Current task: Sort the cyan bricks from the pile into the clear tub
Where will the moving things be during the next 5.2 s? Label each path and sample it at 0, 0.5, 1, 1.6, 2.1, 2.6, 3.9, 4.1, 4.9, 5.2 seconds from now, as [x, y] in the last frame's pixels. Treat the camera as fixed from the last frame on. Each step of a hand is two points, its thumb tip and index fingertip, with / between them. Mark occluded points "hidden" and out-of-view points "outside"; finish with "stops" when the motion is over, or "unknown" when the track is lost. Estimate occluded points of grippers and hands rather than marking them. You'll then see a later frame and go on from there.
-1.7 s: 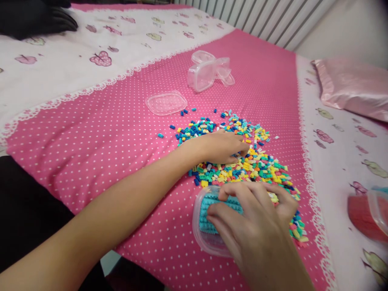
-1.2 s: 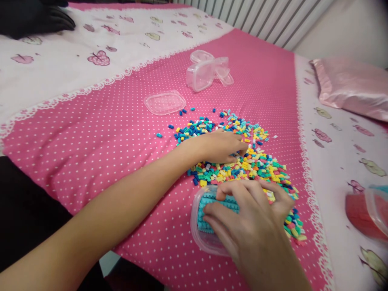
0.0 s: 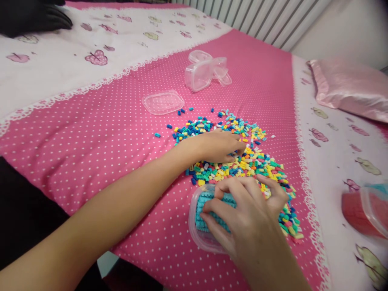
left hand: [234, 161]/[240, 157] [235, 161]/[240, 157] [235, 160]/[240, 156] [235, 155]/[239, 154] [229, 137]/[229, 138] [238, 156]/[240, 152] [241, 152]/[235, 150] [239, 152]/[235, 150] [243, 165]/[235, 151] [238, 159]/[234, 151]
right hand: [209, 198]/[209, 213] [205, 202]/[206, 209] [210, 196]/[205, 208] [214, 200]/[213, 200] [261, 157]/[264, 141] [291, 153]/[288, 138] [277, 176]/[282, 154] [282, 166]/[280, 157] [279, 159]/[266, 151] [256, 192]/[257, 157]

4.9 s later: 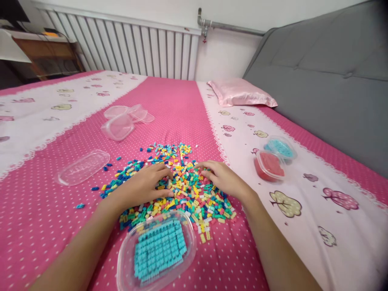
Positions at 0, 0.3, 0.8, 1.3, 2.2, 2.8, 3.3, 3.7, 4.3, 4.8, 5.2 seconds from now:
left hand: [176, 192]/[172, 181] [173, 189]/[171, 181] [174, 188]/[172, 181] [173, 187]/[172, 182] [171, 185]/[172, 182] [172, 185]/[172, 182] [171, 185]/[173, 182] [170, 182]/[181, 181] [144, 171]/[152, 170] [145, 174]/[151, 171] [149, 177]/[157, 180]
right hand: [201, 171]/[193, 169] [197, 208]/[188, 177] [196, 196]/[189, 175] [207, 176]/[193, 174] [203, 171]/[201, 179] [201, 172]/[207, 180] [199, 170]/[192, 174] [187, 182]/[177, 179] [186, 185]/[178, 181] [187, 185]/[176, 191] [191, 188]/[170, 197]

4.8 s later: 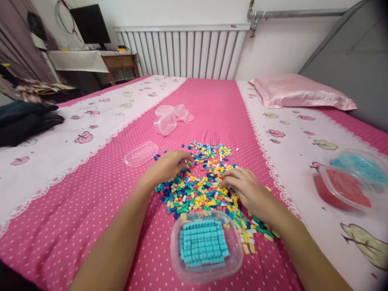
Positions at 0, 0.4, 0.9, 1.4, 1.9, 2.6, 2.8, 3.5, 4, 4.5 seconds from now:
small cyan brick: hidden hidden hidden hidden hidden [225, 165] [224, 174] [244, 161] [237, 167] [227, 171]
left hand: [188, 165]/[193, 163] [191, 169]/[198, 173] [178, 163]/[190, 165] [182, 153]/[186, 151] [198, 152]/[200, 150] [225, 171]/[232, 159] [228, 178]/[233, 164] [228, 160]/[225, 160] [209, 152]/[215, 151] [203, 161]/[210, 166]
right hand: [229, 183]/[216, 187] [232, 188]/[209, 191] [229, 189]/[210, 196] [210, 196]/[206, 192] [212, 191]/[211, 193] [225, 172]/[222, 167] [223, 175]/[224, 177] [247, 162]/[243, 162] [240, 167]/[235, 167] [232, 174]/[226, 171]

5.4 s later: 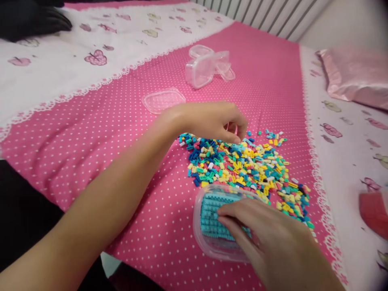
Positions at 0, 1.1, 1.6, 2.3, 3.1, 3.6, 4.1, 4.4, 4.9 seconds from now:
small cyan brick: hidden hidden hidden hidden [259, 167] [252, 180] [224, 217] stops
left hand: [238, 144]/[238, 144] [233, 143]/[238, 142] [233, 142]/[237, 142] [218, 142]/[223, 138] [258, 178]/[276, 156] [254, 176]/[263, 156] [250, 171]/[252, 153] stops
right hand: [230, 213]/[220, 222] [222, 214]/[218, 226] [220, 212]/[217, 223] [259, 162]/[255, 165] [261, 170]/[260, 166] [262, 183]/[256, 187] [233, 220]/[229, 226] [232, 219]/[228, 226] [231, 217]/[228, 225]

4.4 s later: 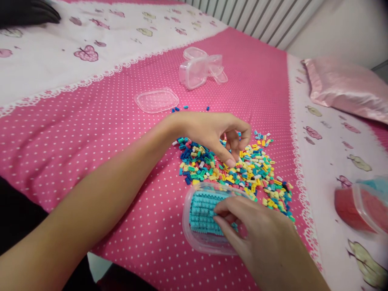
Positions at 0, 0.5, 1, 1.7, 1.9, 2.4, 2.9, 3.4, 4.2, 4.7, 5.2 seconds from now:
left hand: [235, 170]/[239, 154] [234, 169]/[240, 156] [234, 169]/[240, 156] [223, 135]/[222, 138] [215, 141]/[219, 141] [223, 146]/[225, 144] [222, 140]/[221, 136] [220, 137]/[216, 137] [224, 140]/[224, 140] [267, 185]/[263, 173] [265, 187]/[242, 177]
right hand: [221, 216]/[217, 223] [220, 214]/[217, 222] [218, 213]/[217, 221] [231, 198]/[229, 210] [240, 180]/[242, 186] [263, 153]/[258, 156] [339, 197]/[344, 192] [296, 203]/[306, 197] [291, 201]/[303, 196] [342, 215]/[338, 199] [254, 181]/[254, 179]

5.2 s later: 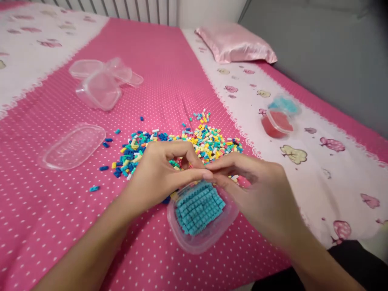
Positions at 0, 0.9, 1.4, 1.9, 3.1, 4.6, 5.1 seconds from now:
clear tub of cyan bricks: [203, 212] [203, 212] [203, 212] [203, 212] [203, 212] [216, 223] [224, 232]
small cyan brick: [210, 171] [207, 201] [207, 202] [207, 203] hidden hidden hidden
left hand: [216, 175]/[199, 178] [203, 183]/[199, 184] [203, 184]/[198, 185] [204, 184]/[199, 186] [162, 139]/[157, 150] [204, 248]/[209, 214] [208, 257]/[221, 232]
right hand: [209, 173]/[207, 173] [213, 192]/[218, 212] [207, 191]/[213, 208] [206, 190]/[214, 209] [252, 146]/[238, 140] [229, 199]/[224, 206] [229, 198]/[229, 207]

